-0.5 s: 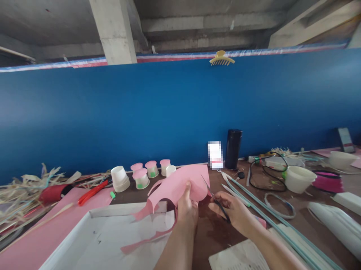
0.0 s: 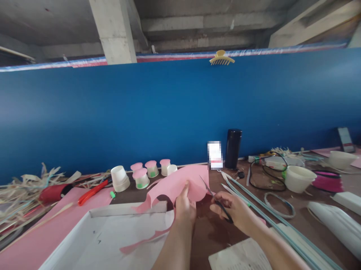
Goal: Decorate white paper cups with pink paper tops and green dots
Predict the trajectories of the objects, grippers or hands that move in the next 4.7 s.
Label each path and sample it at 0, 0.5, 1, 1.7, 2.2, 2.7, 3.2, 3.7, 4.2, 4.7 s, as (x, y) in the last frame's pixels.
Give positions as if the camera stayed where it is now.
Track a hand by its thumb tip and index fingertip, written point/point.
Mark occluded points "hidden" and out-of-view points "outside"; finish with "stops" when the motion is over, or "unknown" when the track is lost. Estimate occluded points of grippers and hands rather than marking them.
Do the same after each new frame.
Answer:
pink paper sheet with cutouts: (180, 180) (181, 179) (182, 178) (187, 178) (187, 178) (187, 179) (189, 178) stops
left hand: (189, 180)/(190, 181) (189, 180)/(190, 181) (189, 181)/(189, 180) (195, 182)/(194, 181) (194, 181)/(192, 182) (198, 185)/(193, 182) (200, 186)/(193, 179) (200, 187)/(194, 179) (202, 188)/(197, 181) (201, 189)/(197, 183)
right hand: (209, 208)/(214, 206) (213, 207)/(216, 207) (215, 210)/(220, 209) (217, 210)/(219, 208) (216, 211)/(220, 209) (212, 209)/(217, 209) (213, 211)/(217, 210) stops

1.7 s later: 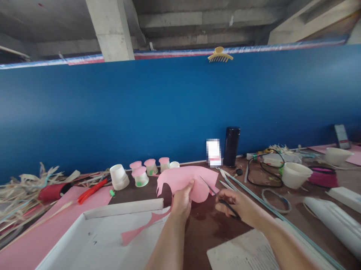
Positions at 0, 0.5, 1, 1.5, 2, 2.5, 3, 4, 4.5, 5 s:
left hand: (193, 180)/(193, 179) (192, 179)/(191, 179) (196, 182)/(192, 179) (198, 183)/(191, 177) (198, 184)/(193, 176) (200, 185)/(196, 178) (199, 186)/(196, 181) stops
right hand: (215, 207)/(217, 204) (214, 207)/(218, 205) (210, 206)/(215, 205) (211, 207)/(215, 206) (212, 209)/(216, 207) (211, 208)/(216, 207) (213, 209)/(216, 205) (211, 211)/(214, 208) (211, 208)/(218, 214) (211, 208)/(218, 214)

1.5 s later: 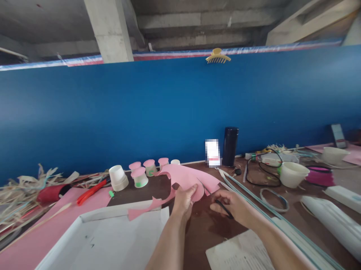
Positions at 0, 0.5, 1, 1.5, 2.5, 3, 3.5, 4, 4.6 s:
right hand: (210, 207)/(214, 206) (211, 209)/(215, 207) (210, 207)/(215, 206) (212, 209)/(215, 205) (210, 211)/(213, 208) (210, 208)/(217, 214) (210, 208)/(217, 214) (210, 208)/(216, 213) (210, 211)/(209, 208)

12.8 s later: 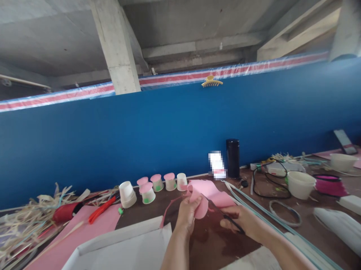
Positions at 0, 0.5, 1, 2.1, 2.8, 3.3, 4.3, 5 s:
pink paper sheet with cutouts: (207, 191) (208, 191) hidden (212, 193) (212, 195) (213, 196) (215, 198) (216, 198)

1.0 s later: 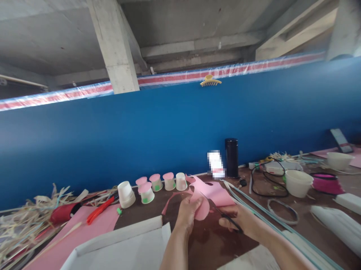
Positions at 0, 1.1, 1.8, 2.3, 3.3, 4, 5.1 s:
pink paper sheet with cutouts: hidden (211, 192) (211, 195) (212, 195) (214, 197) (215, 197) (219, 195)
right hand: (218, 221)/(215, 220) (218, 222)/(219, 225) (219, 224)/(214, 220) (219, 224)/(219, 226) (219, 225)/(220, 228) unknown

